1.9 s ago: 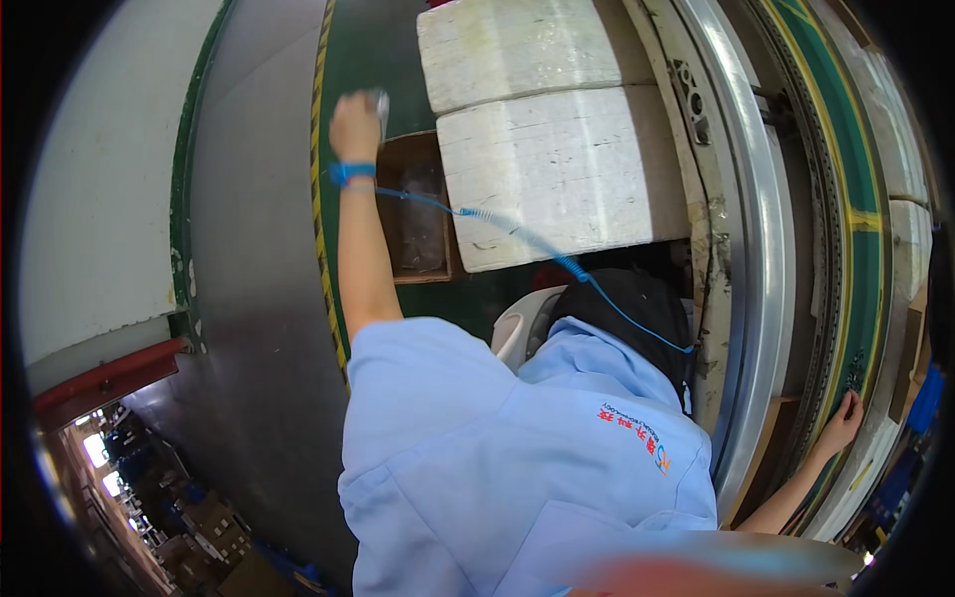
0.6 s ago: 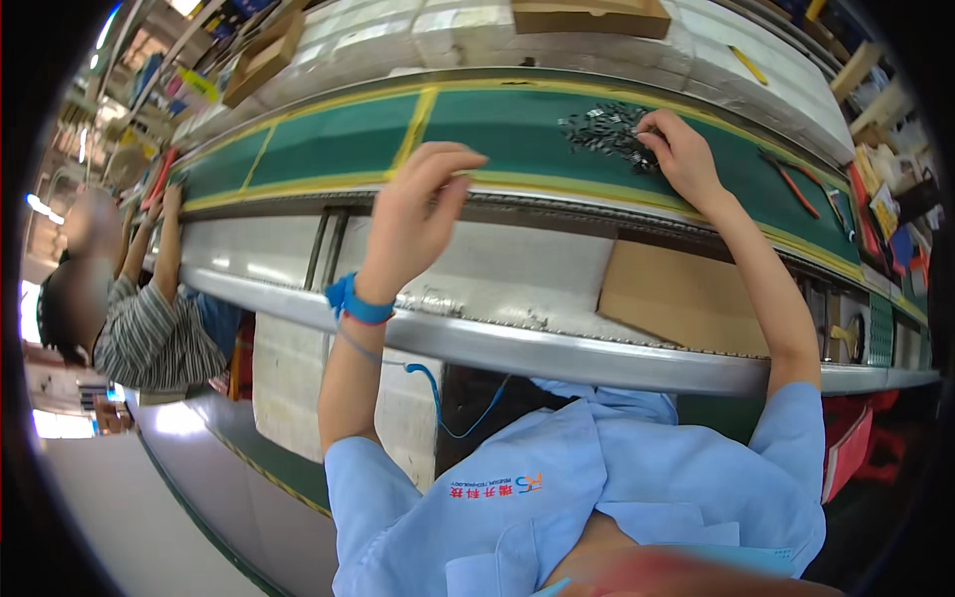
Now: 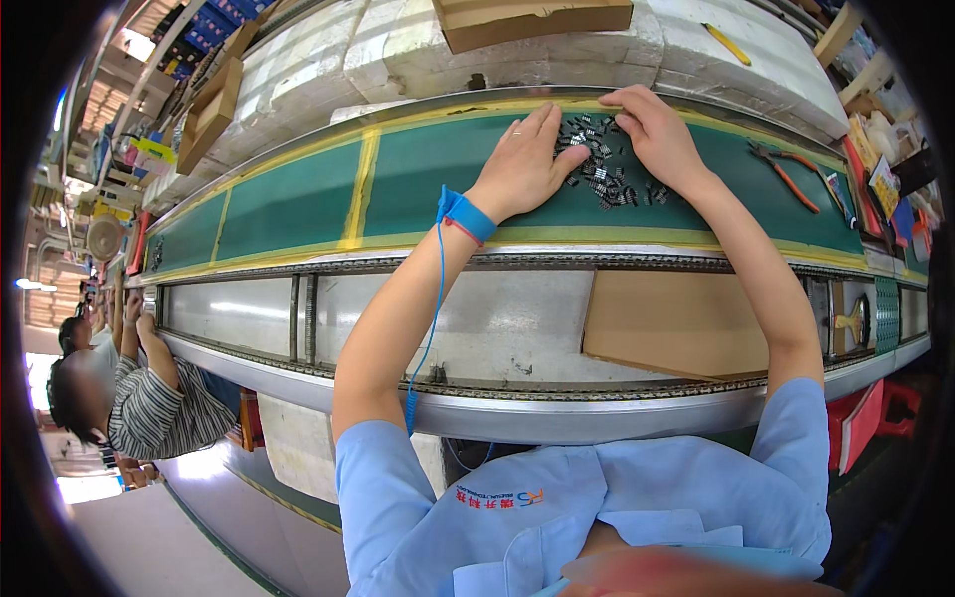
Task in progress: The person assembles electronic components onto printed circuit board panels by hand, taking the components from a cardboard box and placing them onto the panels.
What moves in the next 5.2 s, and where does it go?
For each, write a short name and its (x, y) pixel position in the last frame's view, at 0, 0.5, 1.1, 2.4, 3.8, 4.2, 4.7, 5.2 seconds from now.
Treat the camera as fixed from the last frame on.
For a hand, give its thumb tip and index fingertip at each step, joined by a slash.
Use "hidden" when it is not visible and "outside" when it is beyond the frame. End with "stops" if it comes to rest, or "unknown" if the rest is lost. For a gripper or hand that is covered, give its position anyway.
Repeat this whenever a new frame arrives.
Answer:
pile of small black components: (600, 157) (605, 176) (617, 181) (582, 172) stops
left hand: (581, 152)/(553, 105) (567, 158)/(552, 111) (601, 157)/(586, 108) (524, 176)/(518, 149) (523, 183)/(527, 169) stops
right hand: (617, 122)/(604, 107) (662, 162)/(650, 117) (639, 173)/(632, 144) (635, 144)/(622, 134) stops

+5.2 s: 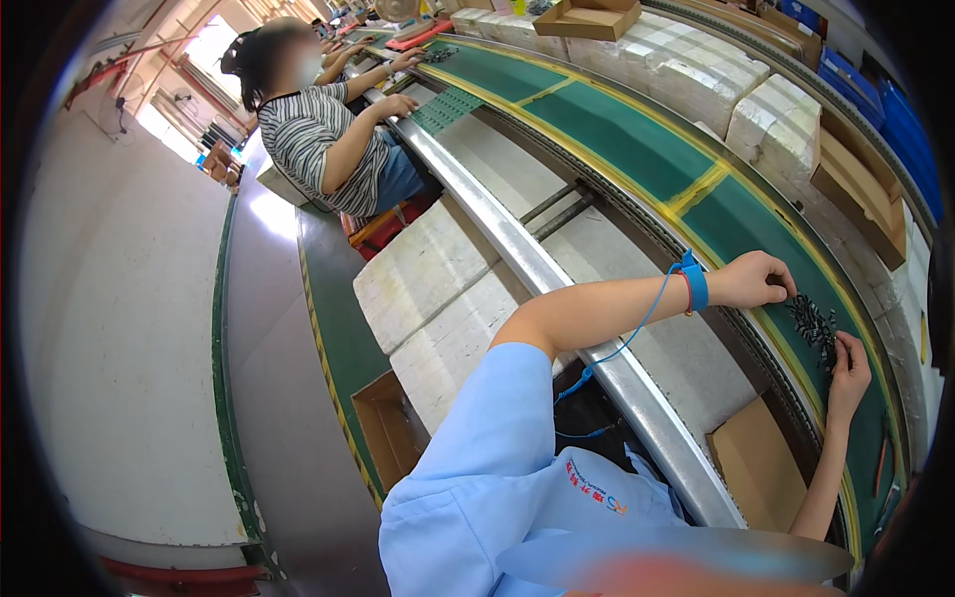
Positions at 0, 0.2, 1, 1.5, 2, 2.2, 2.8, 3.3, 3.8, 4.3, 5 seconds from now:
green circuit board panel: (445, 109) (445, 109) (445, 109) (503, 163) (562, 211) (622, 271) (724, 426) stops
left hand: (781, 297)/(789, 295) (780, 298)/(788, 296) (703, 227)/(708, 217) (465, 139)/(455, 135) (503, 173)/(489, 155) (559, 232)/(554, 190) (729, 363)/(768, 332) (785, 297)/(781, 283) (787, 265)/(788, 258) (794, 272)/(796, 271) (748, 377)/(759, 385)
right hand: (841, 345)/(839, 338) (839, 343)/(839, 336) (844, 341)/(843, 333) (839, 350)/(841, 346) (835, 340)/(838, 336) (845, 353)/(848, 351) (849, 381)/(850, 378) (797, 380)/(798, 374) (732, 402)/(735, 389) (737, 409)/(737, 392) (781, 444)/(779, 430)

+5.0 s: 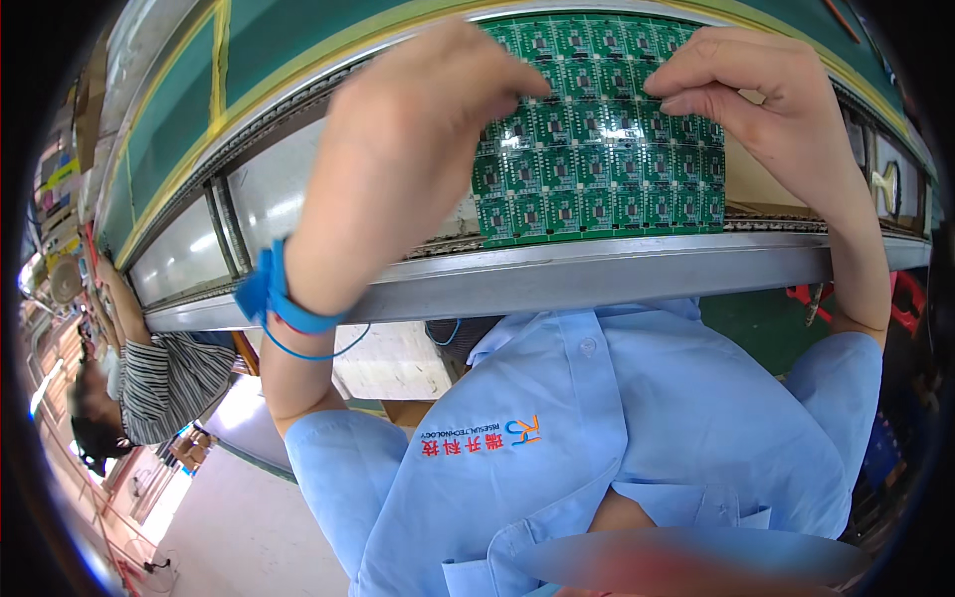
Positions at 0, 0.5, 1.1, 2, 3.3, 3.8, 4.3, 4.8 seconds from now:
left hand: (495, 90)/(528, 75) (509, 140)/(584, 85) outside outside (524, 147)/(529, 139) outside outside outside
right hand: (689, 91)/(660, 78) (713, 113)/(695, 91) (661, 129)/(662, 116) (655, 137)/(656, 128) outside (684, 97)/(671, 74) (661, 183)/(629, 157) (650, 198)/(639, 176)

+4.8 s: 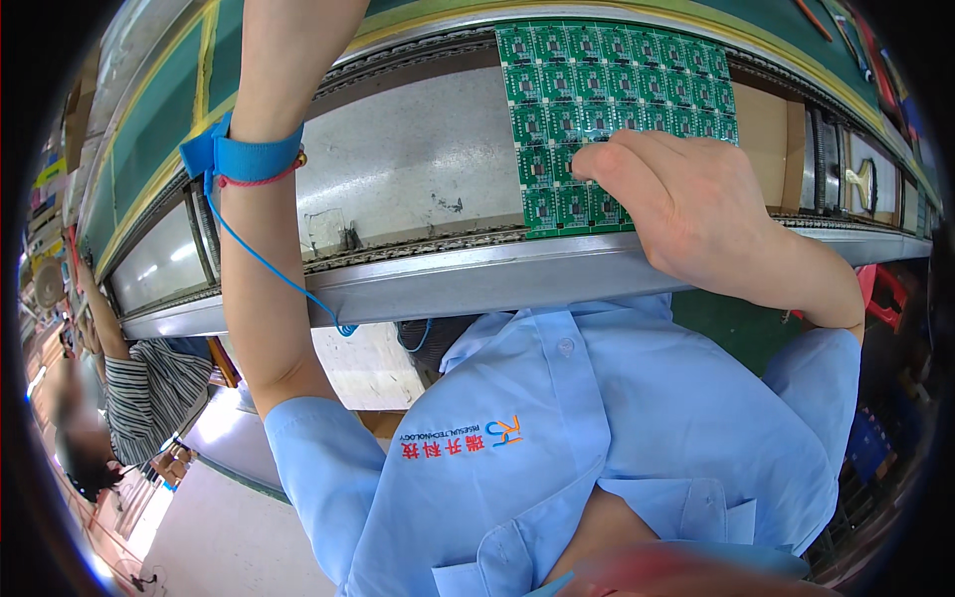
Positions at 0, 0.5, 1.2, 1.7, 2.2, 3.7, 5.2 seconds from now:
left hand: outside (566, 76)/(607, 56) (580, 174)/(646, 133) (594, 176)/(645, 142) (592, 176)/(651, 140) outside (600, 180)/(601, 173)
right hand: (611, 195)/(599, 174) outside outside (691, 107)/(693, 89) (673, 172)/(681, 171) outside (746, 44)/(752, 34)

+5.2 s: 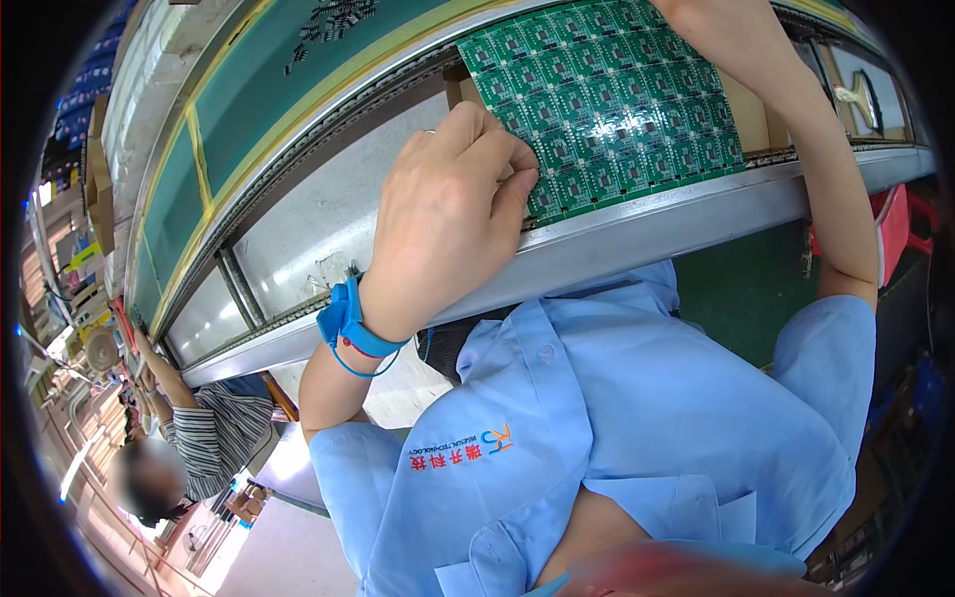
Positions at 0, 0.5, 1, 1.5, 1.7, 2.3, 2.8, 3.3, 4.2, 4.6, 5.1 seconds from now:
green circuit board panel: (612, 107) (612, 107) (621, 102) (562, 115) (574, 118) stops
left hand: (521, 178)/(517, 172) (442, 105)/(440, 91) (311, 28)/(291, 35) (271, 39)/(278, 30) (264, 59)/(267, 46) (465, 238)/(462, 229) (481, 229)/(475, 226) (495, 227)/(486, 223) (508, 218)/(499, 213) (510, 220)/(502, 219) (520, 219)/(510, 218)
right hand: outside (615, 112)/(605, 99) (620, 197)/(585, 183) (544, 226)/(526, 218) (471, 129)/(455, 117) outside outside (611, 182)/(611, 183) outside outside outside

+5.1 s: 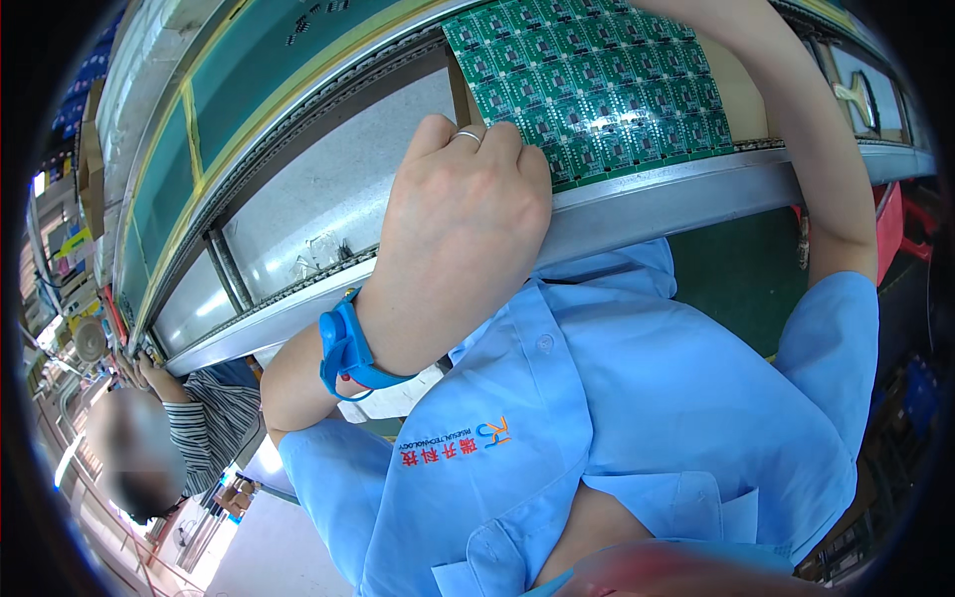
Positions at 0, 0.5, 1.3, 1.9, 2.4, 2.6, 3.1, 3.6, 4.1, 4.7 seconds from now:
green circuit board panel: (597, 87) (597, 87) (612, 89) (582, 67) (747, 49) (802, 61) (856, 80) hidden hidden hidden
pile of small black components: (316, 13) (316, 13) (316, 13) (316, 13) (316, 13) (316, 13) outside outside outside outside
left hand: (521, 192)/(510, 190) (518, 196)/(512, 187) (447, 99)/(439, 94) (357, 51)/(357, 49) (360, 76)/(356, 76) (328, 57)/(302, 33) outside outside outside outside
right hand: outside (616, 160)/(595, 145) (633, 178)/(608, 157) (551, 101)/(513, 96) (676, 74)/(673, 61) (742, 67)/(739, 48) (813, 74)/(817, 63) (814, 27)/(815, 17) outside outside

